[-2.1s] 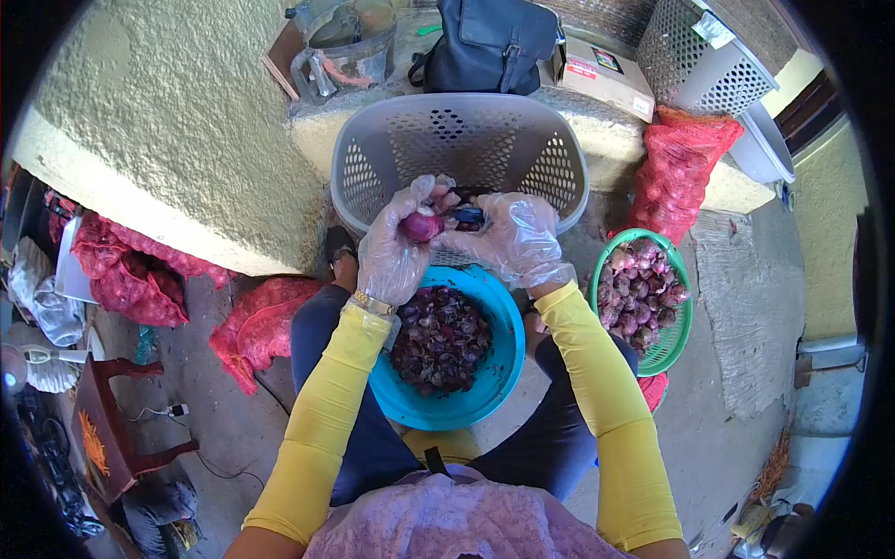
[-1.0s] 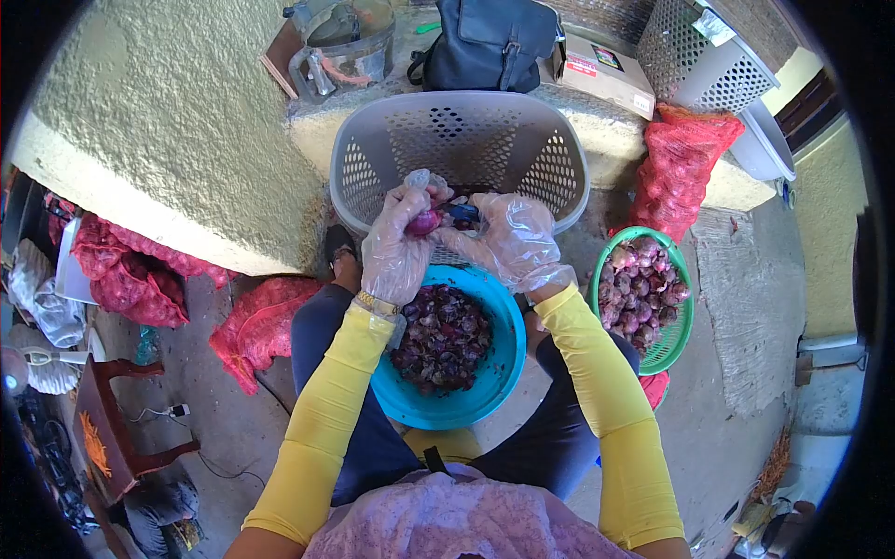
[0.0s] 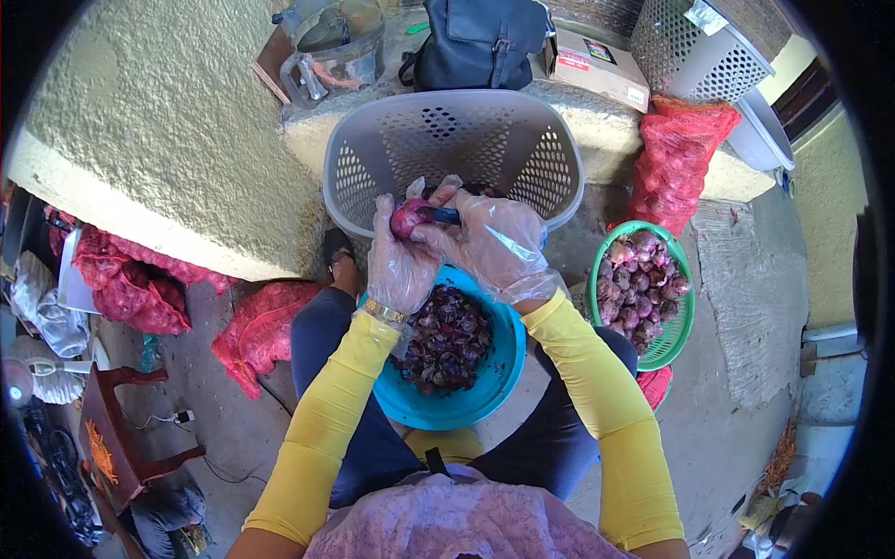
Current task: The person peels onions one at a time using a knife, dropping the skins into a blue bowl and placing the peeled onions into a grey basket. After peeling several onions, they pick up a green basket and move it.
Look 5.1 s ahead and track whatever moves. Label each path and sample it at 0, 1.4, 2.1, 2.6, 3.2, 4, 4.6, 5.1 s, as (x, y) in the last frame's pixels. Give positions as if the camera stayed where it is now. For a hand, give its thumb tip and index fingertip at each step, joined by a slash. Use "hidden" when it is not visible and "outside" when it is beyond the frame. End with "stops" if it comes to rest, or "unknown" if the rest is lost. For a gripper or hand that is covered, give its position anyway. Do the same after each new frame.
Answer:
red onion: (410, 218) (427, 210) (421, 211) (418, 210) (423, 211) (420, 219) stops
right hand: (417, 237)/(451, 212) (427, 239)/(455, 206) (418, 237)/(469, 223) (417, 236)/(466, 221) (429, 227)/(460, 217) (432, 234)/(466, 216) (425, 250)/(467, 222) (425, 251)/(473, 222)

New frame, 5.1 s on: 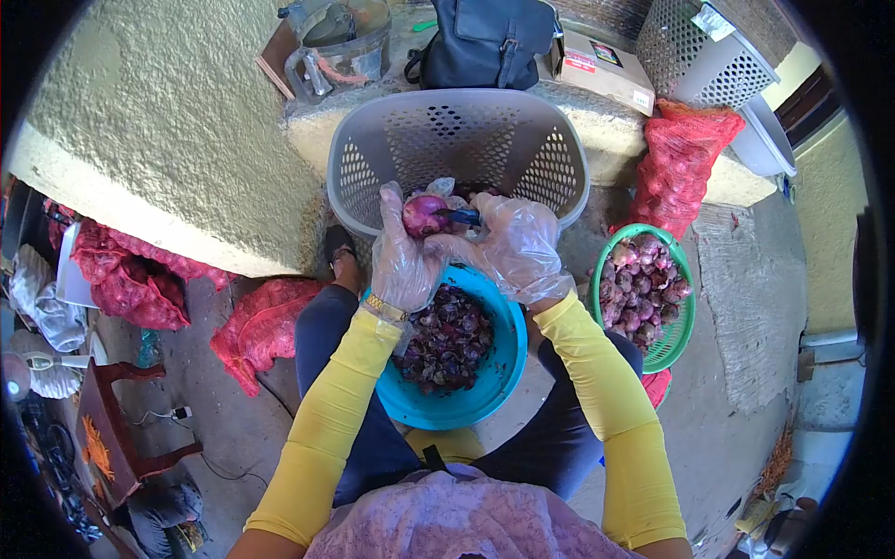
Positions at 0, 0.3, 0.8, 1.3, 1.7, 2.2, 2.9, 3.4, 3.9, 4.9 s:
right hand: (432, 251)/(481, 223) (429, 247)/(475, 223) (429, 239)/(476, 223) (434, 243)/(482, 220) (429, 245)/(480, 226) (438, 234)/(461, 222) (433, 248)/(457, 212) (436, 240)/(457, 211) (439, 238)/(460, 206) (436, 237)/(466, 241)

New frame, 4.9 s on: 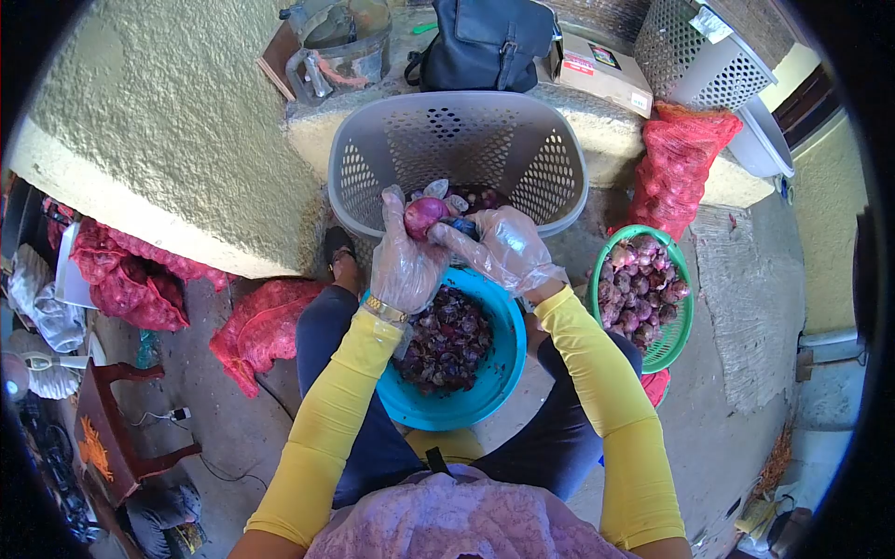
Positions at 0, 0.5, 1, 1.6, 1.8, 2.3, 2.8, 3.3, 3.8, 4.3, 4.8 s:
right hand: (437, 237)/(467, 241) (434, 238)/(465, 222) (436, 236)/(469, 223) (439, 234)/(469, 223) (439, 234)/(472, 227) (436, 249)/(470, 242) (438, 235)/(467, 220) (437, 234)/(471, 226) (438, 234)/(475, 226) (439, 234)/(475, 226) (440, 234)/(467, 227)

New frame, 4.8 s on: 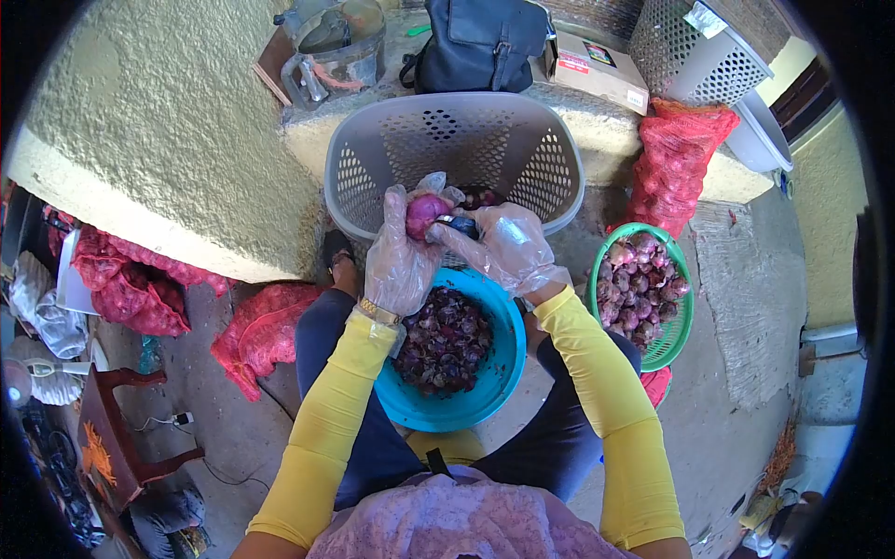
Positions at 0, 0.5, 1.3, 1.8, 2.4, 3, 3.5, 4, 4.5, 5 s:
red onion: (427, 215) (421, 210) (399, 202) (425, 177) (419, 203) stops
blue-handled knife: (460, 225) (468, 207) (453, 231) (477, 217) (457, 217) stops
left hand: (383, 190)/(437, 185) (381, 187)/(429, 175) (356, 184)/(411, 173) (391, 138)/(453, 153) (384, 159)/(440, 182) (385, 157)/(442, 176) (381, 159)/(440, 176) (383, 163)/(442, 180) (387, 159)/(445, 180) (384, 155)/(449, 178)
right hand: (435, 236)/(462, 228) (450, 228)/(471, 214) (449, 243)/(434, 190) (467, 236)/(459, 178) (451, 235)/(442, 188) (448, 231)/(437, 189) (448, 230)/(437, 193) (447, 233)/(436, 190) (455, 234)/(440, 195) (454, 235)/(442, 198)

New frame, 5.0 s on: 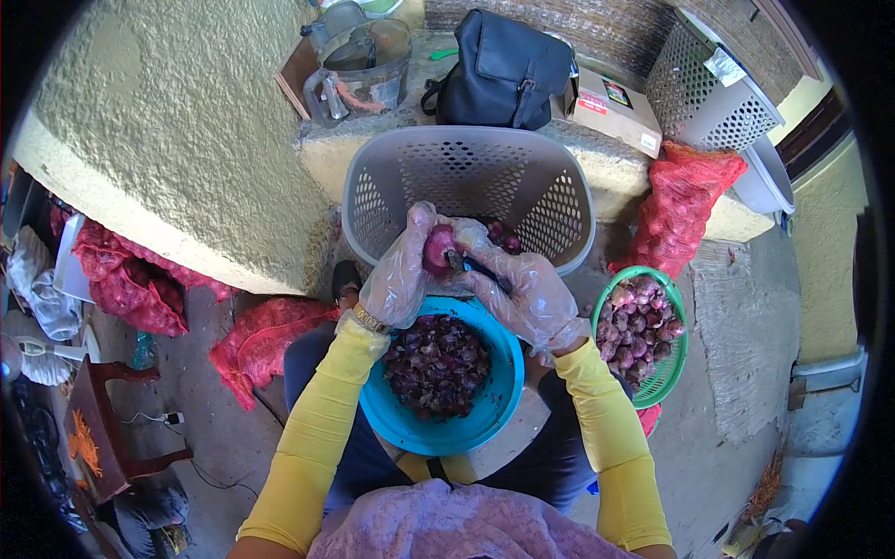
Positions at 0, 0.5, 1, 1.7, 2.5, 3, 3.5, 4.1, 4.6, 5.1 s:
red onion: (442, 249) (441, 249) (442, 249) (441, 249) (443, 252) (446, 253) (454, 256) (456, 245) (455, 245) (429, 227)
blue-handled knife: (477, 266) (476, 266) (476, 267) (471, 263) (467, 254) (481, 245) (503, 251) (517, 245) (510, 248) (487, 284)
left hand: (415, 201)/(474, 227) (414, 202)/(473, 226) (415, 203)/(472, 229) (418, 206)/(473, 229) (421, 211)/(476, 230) (419, 212)/(463, 233) (439, 219)/(473, 245) (455, 236)/(460, 223) (447, 232)/(456, 222) (401, 203)/(435, 192)
right hand: (475, 283)/(465, 245) (473, 282)/(464, 242) (474, 284)/(464, 242) (473, 281)/(464, 243) (474, 274)/(459, 235) (479, 267)/(473, 225) (470, 271)/(477, 243) (472, 261)/(480, 239) (474, 264)/(477, 244) (462, 317)/(460, 290)

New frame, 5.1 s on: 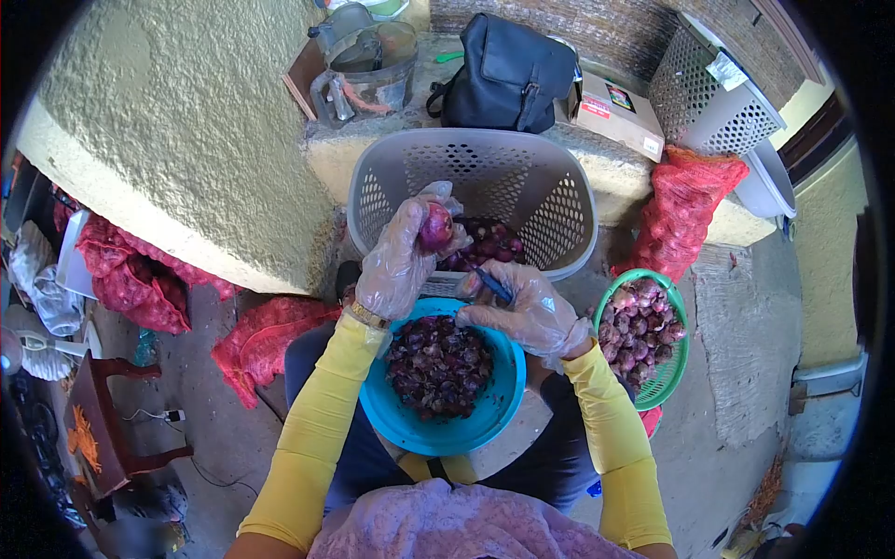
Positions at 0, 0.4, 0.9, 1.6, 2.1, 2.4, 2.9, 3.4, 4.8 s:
red onion: (435, 226) (434, 235) (446, 253) (452, 261) (439, 248) (450, 269) (452, 275) (452, 275) (447, 262)
blue-handled knife: (491, 284) (483, 274) (485, 257) (482, 271) (484, 312) (483, 276) (484, 279) (483, 283) (479, 300)
left hand: (408, 202)/(441, 193) (406, 202)/(447, 212) (423, 211)/(461, 234) (438, 216)/(480, 248) (424, 210)/(460, 225) (445, 224)/(473, 261) (452, 228)/(476, 266) (454, 229)/(472, 271) (445, 225)/(476, 251)
right hand: (466, 315)/(464, 289) (470, 293)/(474, 281) (465, 272)/(479, 252) (459, 283)/(469, 271) (467, 335)/(491, 309) (456, 312)/(479, 279) (459, 300)/(477, 272) (458, 299)/(466, 274) (459, 319)/(475, 301)

